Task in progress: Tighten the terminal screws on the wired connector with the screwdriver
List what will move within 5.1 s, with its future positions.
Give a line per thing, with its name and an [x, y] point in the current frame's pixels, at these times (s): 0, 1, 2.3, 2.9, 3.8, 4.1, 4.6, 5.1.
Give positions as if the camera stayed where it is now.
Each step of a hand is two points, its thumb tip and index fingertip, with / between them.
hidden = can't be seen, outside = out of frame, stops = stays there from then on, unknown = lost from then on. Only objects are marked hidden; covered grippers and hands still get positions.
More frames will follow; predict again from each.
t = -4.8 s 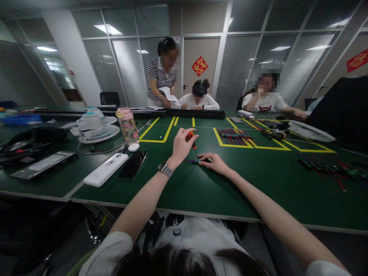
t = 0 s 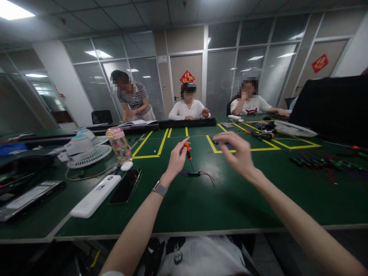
right hand: [215, 148]/[209, 143] [194, 175]/[192, 173] [195, 175]/[192, 172] [195, 175]/[192, 172] [194, 175]/[192, 173] [195, 174]/[193, 172] stops

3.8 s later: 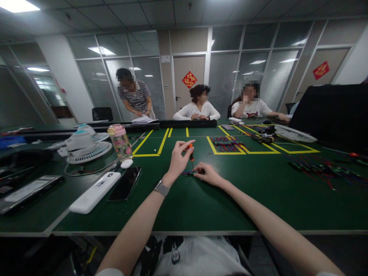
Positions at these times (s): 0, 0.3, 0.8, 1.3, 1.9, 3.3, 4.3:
orange and black screwdriver: [191, 157] [191, 158] [190, 156] [188, 154] [184, 152] [187, 163] [185, 163]
left hand: [192, 148]/[195, 141] [194, 149]/[194, 142] [190, 147]/[192, 140] [187, 146]/[186, 137] [179, 144]/[178, 136] [189, 167]/[190, 167] [189, 170]/[189, 170]
right hand: [195, 175]/[193, 173] [195, 175]/[193, 172] [195, 175]/[193, 173] [195, 175]/[193, 170] [197, 162]/[196, 163] [196, 176]/[193, 162] [193, 174]/[190, 171]

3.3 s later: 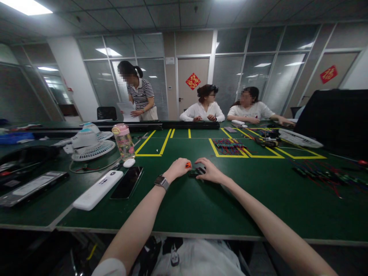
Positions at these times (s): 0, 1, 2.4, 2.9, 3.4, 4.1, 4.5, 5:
connector with red and black wires: [196, 172] [194, 171] hidden [294, 169] [293, 169] [290, 166] stops
connector with red and black wires: hidden hidden hidden hidden hidden hidden [218, 148] [211, 149]
left hand: [191, 169]/[191, 169] [190, 171]/[191, 171] [190, 161]/[192, 161] [191, 161]/[192, 161] [190, 162]/[192, 161] [192, 162]/[194, 162] stops
right hand: [198, 178]/[195, 164] [195, 175]/[191, 173] unknown

